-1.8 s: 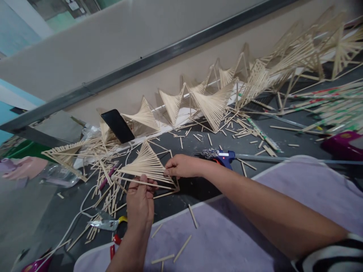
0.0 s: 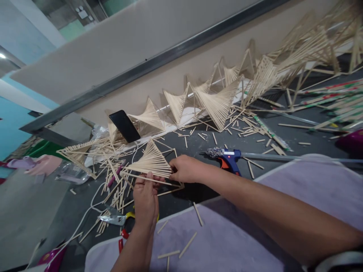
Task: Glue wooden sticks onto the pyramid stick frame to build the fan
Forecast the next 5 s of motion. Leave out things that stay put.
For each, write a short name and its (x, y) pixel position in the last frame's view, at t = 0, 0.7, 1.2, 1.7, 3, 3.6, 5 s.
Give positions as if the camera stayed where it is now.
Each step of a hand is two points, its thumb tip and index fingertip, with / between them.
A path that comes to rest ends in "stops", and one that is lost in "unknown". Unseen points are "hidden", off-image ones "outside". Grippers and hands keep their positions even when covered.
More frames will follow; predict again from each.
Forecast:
pyramid stick frame with fan: (153, 164) (151, 171) (149, 171) (144, 171) (153, 177) stops
left hand: (152, 173)/(152, 175) (148, 180)/(151, 177) (146, 182)/(150, 177) (142, 191)/(145, 181) (151, 184)/(154, 178) (152, 183)/(155, 178) (123, 191)/(117, 174)
right hand: (172, 177)/(172, 175) (176, 181)/(173, 183) (168, 186)/(166, 180) (170, 187)/(163, 181) (170, 192)/(175, 192) (172, 197)/(170, 190) (174, 196)/(174, 188)

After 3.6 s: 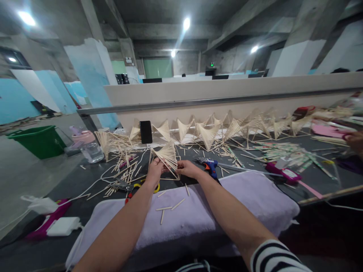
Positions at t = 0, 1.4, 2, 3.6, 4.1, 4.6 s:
left hand: (167, 158)/(167, 159) (145, 160)/(148, 148) (145, 161)/(150, 147) (121, 160)/(118, 158) (121, 157)/(122, 159) (137, 178)/(138, 173)
right hand: (174, 173)/(173, 171) (175, 174)/(175, 172) (175, 173)/(176, 172) (186, 157)/(182, 154) stops

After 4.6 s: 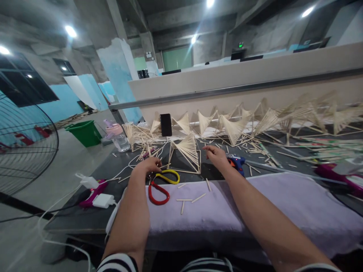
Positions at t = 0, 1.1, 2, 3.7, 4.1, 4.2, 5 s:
clear and green chopstick wrapper: hidden hidden hidden hidden hidden (215, 182) (202, 209)
left hand: (158, 168)/(159, 164) (140, 155)/(136, 153) (174, 147)/(173, 143) (163, 196)/(164, 197) (163, 196)/(163, 205) (165, 194)/(168, 194) (194, 192)/(199, 202)
right hand: (208, 151)/(203, 150) (208, 151)/(205, 150) (204, 146)/(202, 144) (270, 148)/(275, 154) unknown

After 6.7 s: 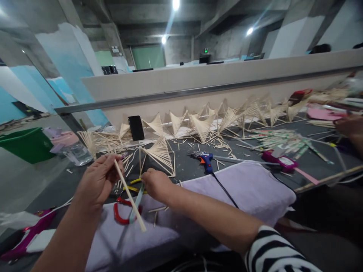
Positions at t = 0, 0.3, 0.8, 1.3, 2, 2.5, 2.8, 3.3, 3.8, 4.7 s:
wooden chopstick: (130, 195) (148, 185) (141, 194) (128, 178) (148, 203) outside (92, 263) (148, 174) (169, 186) (163, 172)
wooden chopstick: (131, 196) (150, 185) (142, 195) (128, 180) (147, 205) outside (90, 269) (157, 162) (185, 167) (192, 172)
clear and green chopstick wrapper: (156, 217) (156, 215) (184, 217) (190, 221) (164, 203) outside hidden hidden hidden hidden
left hand: (117, 159)/(119, 159) (137, 155)/(139, 157) (139, 162)/(136, 166) (128, 162)/(130, 165) (142, 211)/(143, 216) outside unknown

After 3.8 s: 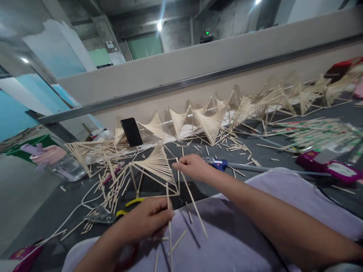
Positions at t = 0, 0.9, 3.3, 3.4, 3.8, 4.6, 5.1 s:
wooden chopstick: (170, 225) (159, 208) (154, 177) stops
wooden chopstick: (191, 196) (199, 208) stops
left hand: (176, 213)/(167, 223) (160, 192)/(163, 185) (129, 169)/(131, 160) (129, 169)/(130, 160) (131, 169)/(132, 160) stops
right hand: (173, 165)/(185, 173) (225, 164)/(230, 173) (182, 184)/(175, 185) (182, 184)/(175, 185) (181, 186)/(174, 187) (182, 187)/(179, 187) (181, 188)/(176, 187)

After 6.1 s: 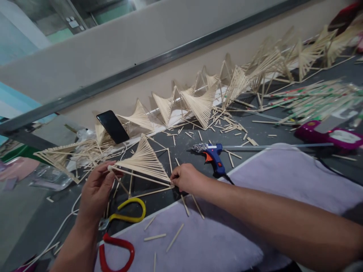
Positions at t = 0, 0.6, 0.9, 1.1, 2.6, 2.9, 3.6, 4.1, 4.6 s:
red and yellow scissors: (110, 229) (110, 229) (110, 229) (110, 229) (110, 229) (106, 234) (145, 222) outside outside
wooden chopstick: (141, 176) (140, 177) (142, 178) (142, 173) outside outside outside outside outside
right hand: (172, 183)/(170, 184) (173, 184)/(170, 185) (172, 184)/(170, 185) (172, 184)/(170, 184) (160, 241)/(157, 237) (114, 251)/(116, 241) outside/(123, 232) outside outside

